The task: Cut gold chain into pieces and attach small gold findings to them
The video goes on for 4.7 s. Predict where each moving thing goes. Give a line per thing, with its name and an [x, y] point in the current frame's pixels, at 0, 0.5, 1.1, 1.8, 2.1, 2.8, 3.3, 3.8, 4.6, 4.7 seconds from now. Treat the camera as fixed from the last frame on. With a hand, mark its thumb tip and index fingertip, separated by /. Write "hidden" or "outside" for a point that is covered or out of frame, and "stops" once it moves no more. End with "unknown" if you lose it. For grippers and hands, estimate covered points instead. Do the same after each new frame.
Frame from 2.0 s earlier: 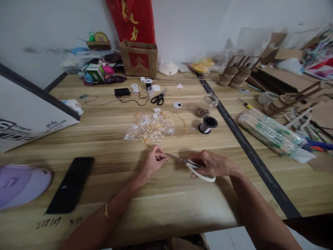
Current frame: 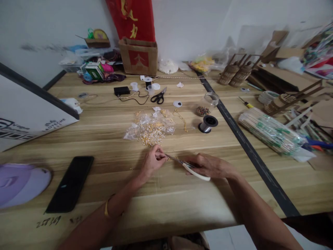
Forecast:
white-handled scissors: [185, 165] [186, 164] [192, 174] [177, 184] stops
short gold chain piece: [168, 159] [167, 159] [168, 160] [166, 162] [164, 162] hidden hidden [147, 167] [145, 164] [145, 164]
left hand: [167, 158]/[162, 154] [168, 159]/[162, 154] [167, 159]/[167, 156] [165, 163]/[166, 164] [164, 163]/[166, 164] [158, 163]/[159, 166] [154, 164]/[156, 165] [150, 165]/[154, 164] [145, 163]/[146, 167] [146, 163]/[146, 167]
right hand: [187, 173]/[185, 171] [188, 170]/[184, 168] [200, 180]/[190, 175] [181, 177]/[181, 179] [175, 160]/[175, 159] [180, 156]/[179, 156] [181, 156]/[180, 156] stops

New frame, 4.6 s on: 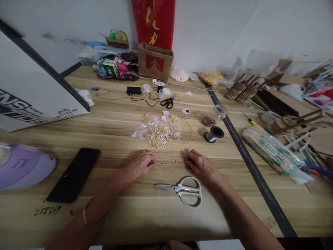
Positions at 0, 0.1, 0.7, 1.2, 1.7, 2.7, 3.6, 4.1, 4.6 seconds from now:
left hand: [151, 164]/[152, 167] [152, 164]/[152, 167] [152, 163]/[153, 166] [157, 162]/[158, 165] [155, 161]/[156, 164] [152, 158]/[154, 159] [151, 163]/[154, 164] stops
right hand: [187, 161]/[187, 164] [188, 161]/[187, 163] [189, 161]/[189, 163] [189, 161]/[189, 163] [189, 161]/[188, 162] [189, 161]/[188, 163] [190, 162]/[190, 163] [197, 157]/[197, 158] [192, 160]/[191, 161]

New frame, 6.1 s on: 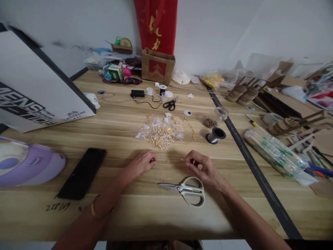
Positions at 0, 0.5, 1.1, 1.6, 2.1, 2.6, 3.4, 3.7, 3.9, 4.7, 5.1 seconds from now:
left hand: [154, 162]/[155, 164] [155, 162]/[154, 166] [143, 157]/[143, 159] [137, 164]/[137, 166] [139, 164]/[140, 166] [138, 164]/[138, 166] [135, 156]/[133, 159] [130, 143]/[130, 145] [130, 138]/[133, 135] [158, 160]/[157, 165] [157, 161]/[157, 165]

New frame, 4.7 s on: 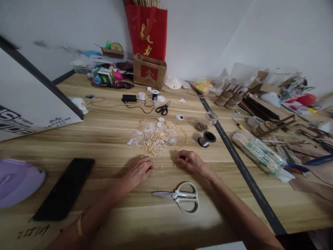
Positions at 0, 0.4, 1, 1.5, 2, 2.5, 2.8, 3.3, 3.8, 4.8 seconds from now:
left hand: [152, 168]/[151, 172] [151, 169]/[150, 173] [149, 169]/[149, 172] [152, 167]/[151, 171] [174, 174]/[172, 176] [170, 172]/[173, 175] [175, 169]/[172, 172] [163, 166]/[161, 169] [151, 169]/[152, 172] [153, 168]/[151, 173]
right hand: [179, 160]/[177, 161] [182, 166]/[181, 167] [183, 166]/[182, 168] [184, 167]/[183, 168] [192, 196]/[189, 195] [197, 199]/[186, 196] [198, 202]/[190, 199] [200, 202]/[189, 204] [188, 167]/[187, 169] [188, 166]/[186, 168]

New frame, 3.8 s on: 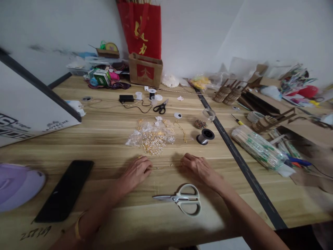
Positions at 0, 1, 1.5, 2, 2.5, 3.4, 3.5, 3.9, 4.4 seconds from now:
right hand: [186, 166]/[185, 167] [186, 164]/[185, 166] [186, 164]/[185, 166] [185, 163]/[182, 165] [184, 162]/[184, 165] [164, 180]/[158, 170] stops

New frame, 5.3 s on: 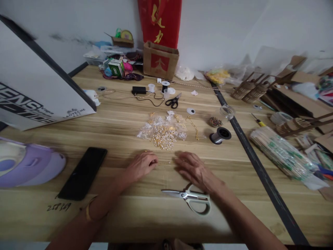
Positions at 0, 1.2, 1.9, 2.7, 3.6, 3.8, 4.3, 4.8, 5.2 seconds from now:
left hand: [155, 164]/[156, 166] [155, 163]/[156, 166] [154, 163]/[156, 166] [156, 162]/[155, 165] [160, 147]/[161, 150] [164, 147]/[165, 149] [169, 147]/[168, 150] [162, 143]/[162, 144] [160, 146]/[161, 146]
right hand: [182, 172]/[175, 162] [197, 165]/[196, 166] [198, 164]/[197, 166] [194, 162]/[195, 164] [157, 193]/[164, 187] [161, 191]/[168, 188] [161, 189]/[168, 187] stops

